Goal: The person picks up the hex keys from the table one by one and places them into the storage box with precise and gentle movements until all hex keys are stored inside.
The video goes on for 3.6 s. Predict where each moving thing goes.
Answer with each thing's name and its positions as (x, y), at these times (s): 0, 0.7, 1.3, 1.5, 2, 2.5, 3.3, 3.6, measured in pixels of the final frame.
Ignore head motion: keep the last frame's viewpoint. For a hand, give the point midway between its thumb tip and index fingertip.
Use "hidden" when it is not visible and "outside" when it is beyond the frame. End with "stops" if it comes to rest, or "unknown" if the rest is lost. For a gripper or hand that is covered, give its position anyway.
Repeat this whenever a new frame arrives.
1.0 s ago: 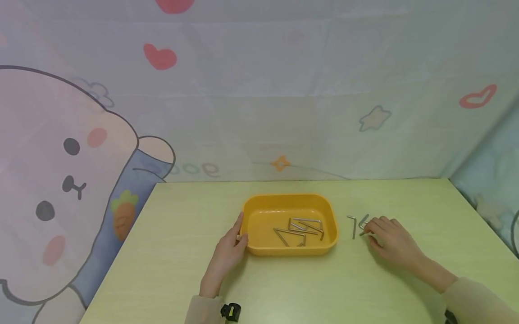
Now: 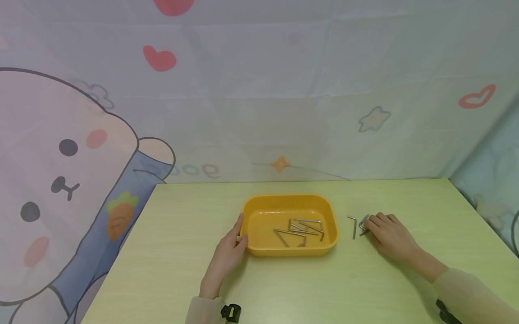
silver hex key: (365, 232) (364, 231) (363, 228) (361, 225) (348, 221) (336, 220) (307, 221) (301, 220)
right hand: (361, 226) (361, 225) (362, 222) (360, 220) (350, 218) (340, 217) (313, 217) (305, 215)

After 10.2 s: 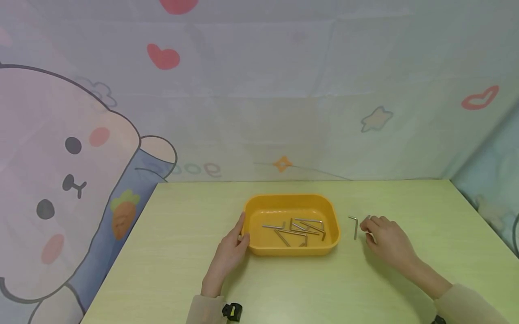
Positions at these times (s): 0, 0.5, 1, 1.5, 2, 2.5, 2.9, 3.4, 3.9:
long silver hex key: hidden (370, 226) (374, 225) (371, 224) (370, 224) (372, 223) (369, 221) (364, 220) (359, 216)
right hand: (357, 229) (365, 227) (369, 223) (365, 221) (365, 221) (368, 222) (365, 221) (361, 219) (355, 214)

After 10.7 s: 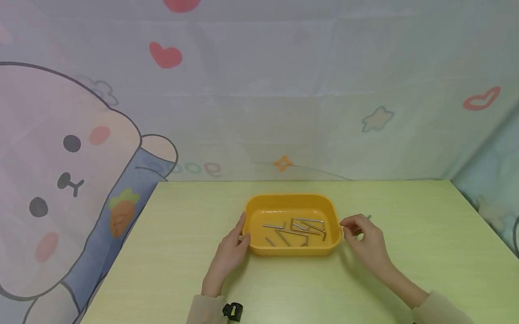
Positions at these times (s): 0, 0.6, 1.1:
right hand: (337, 224) (345, 218) (347, 215)

